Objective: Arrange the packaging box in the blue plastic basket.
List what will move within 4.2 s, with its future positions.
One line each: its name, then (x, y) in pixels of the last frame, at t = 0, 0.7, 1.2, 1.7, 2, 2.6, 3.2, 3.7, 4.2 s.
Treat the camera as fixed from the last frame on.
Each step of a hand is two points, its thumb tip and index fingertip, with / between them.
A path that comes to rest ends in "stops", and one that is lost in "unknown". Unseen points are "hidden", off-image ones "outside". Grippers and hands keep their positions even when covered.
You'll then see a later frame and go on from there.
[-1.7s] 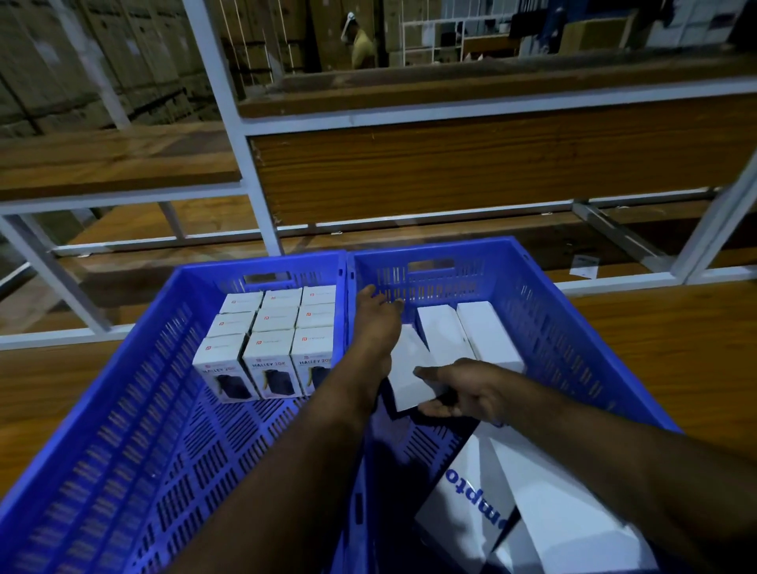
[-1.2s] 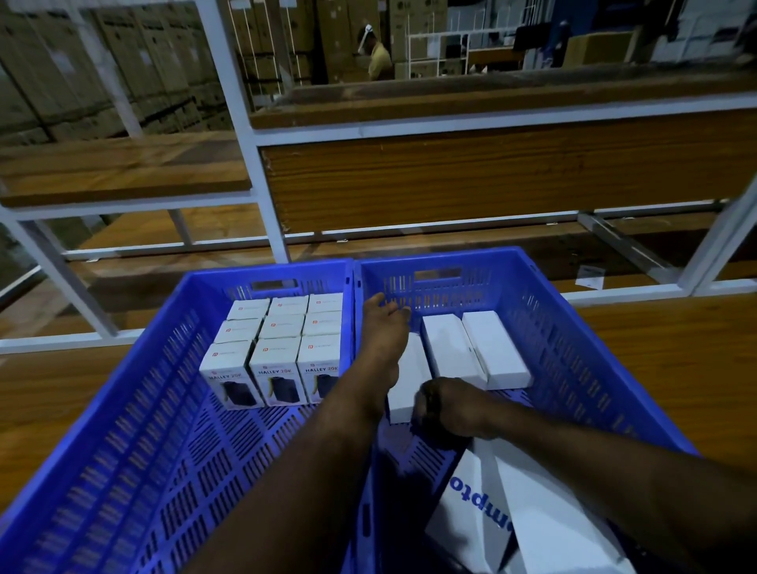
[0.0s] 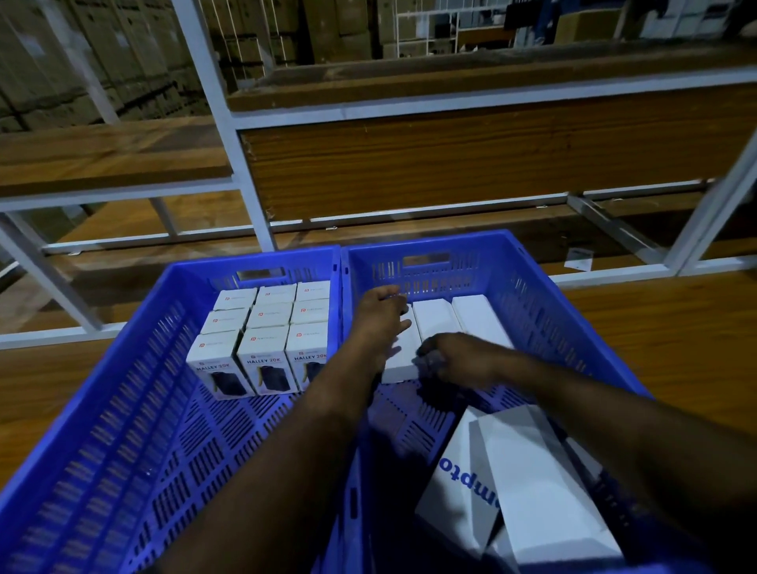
white packaging box: (541, 485) (533, 493) (481, 366) (464, 316) (483, 336) (437, 314) (436, 302) (485, 319) (490, 326)
left hand: (407, 297)/(403, 290) (466, 325)/(467, 331) (478, 326)/(459, 356) (450, 306)/(485, 330) (452, 283)/(487, 307) (454, 269)/(427, 295) (436, 304)/(412, 304) (434, 308)/(414, 305) (441, 310)/(424, 308)
right hand: (430, 371)/(420, 358) (481, 436)/(488, 418) (484, 304)/(489, 321) (494, 261)/(476, 280) (472, 274)/(481, 288) (452, 292)/(426, 309) (451, 314)/(450, 321) (490, 323)/(491, 324) (504, 341)/(487, 355)

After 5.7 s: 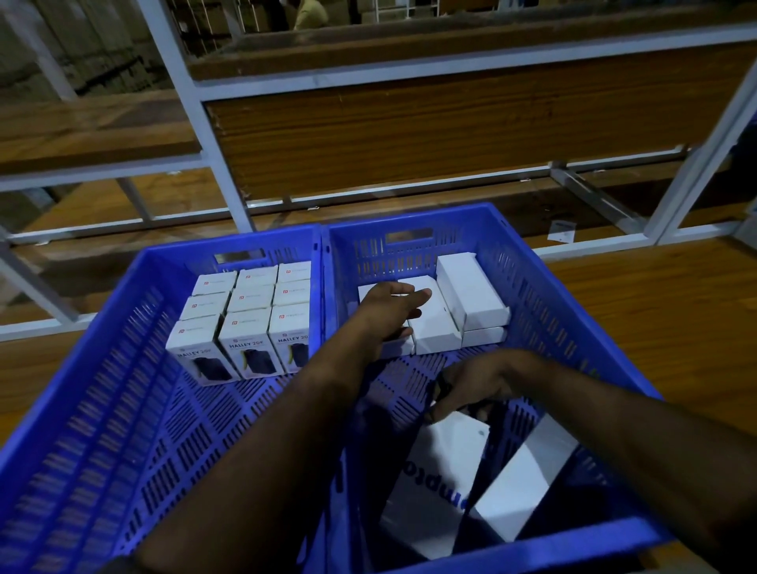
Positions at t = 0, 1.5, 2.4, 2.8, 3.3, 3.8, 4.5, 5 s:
white box with blue lettering: (435, 480) (432, 288) (428, 285) (423, 297) (431, 291) (435, 287) (454, 308) (454, 308)
left hand: (429, 289)/(416, 291) (442, 274)/(464, 293) (415, 293)/(415, 298) (437, 305)/(420, 325) (451, 318)/(439, 330) (450, 315)/(428, 325) (463, 366)/(442, 345) (445, 346)/(423, 342)
right hand: (427, 421)/(448, 414) (468, 239)/(440, 257) (430, 300)/(424, 302) (428, 313)/(424, 323) (431, 328)/(428, 336) (430, 337)/(429, 341) (519, 465)/(495, 444) (483, 463)/(473, 447)

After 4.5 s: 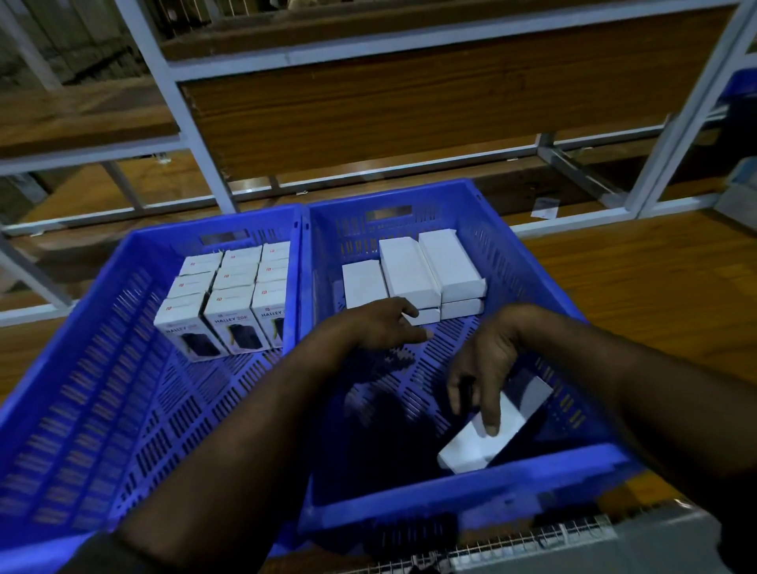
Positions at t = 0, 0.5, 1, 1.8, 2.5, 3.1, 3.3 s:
white packaging box: (496, 426) (482, 424) (410, 314) (392, 279) (395, 241) (411, 257) (424, 263)
left hand: (433, 332)/(417, 315) (418, 315)/(399, 313) (386, 266)/(381, 284) (378, 249)/(393, 261) (361, 237)/(390, 258) (401, 263)/(393, 238) (398, 257)/(383, 243)
right hand: (484, 420)/(466, 404) (452, 421)/(444, 407) (413, 279)/(430, 285) (391, 271)/(395, 246) (406, 265)/(413, 228) (446, 216)/(462, 196) (446, 222)/(448, 221)

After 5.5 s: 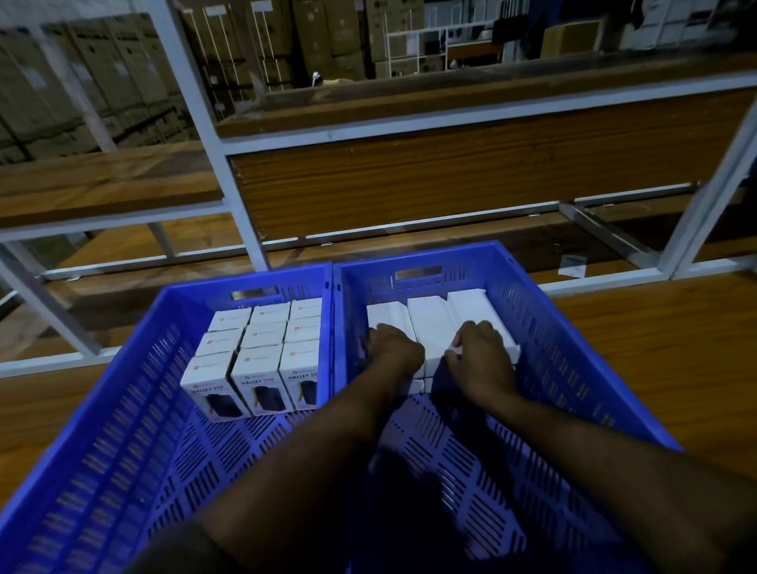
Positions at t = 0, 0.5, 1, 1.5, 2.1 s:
left hand: (412, 351)/(378, 331) (439, 340)/(413, 318) (432, 341)/(416, 317) (429, 342)/(413, 318) (428, 346)/(412, 315)
right hand: (451, 349)/(459, 344) (449, 346)/(459, 321) (448, 345)/(454, 318) (446, 347)/(441, 320) (428, 357)/(426, 328)

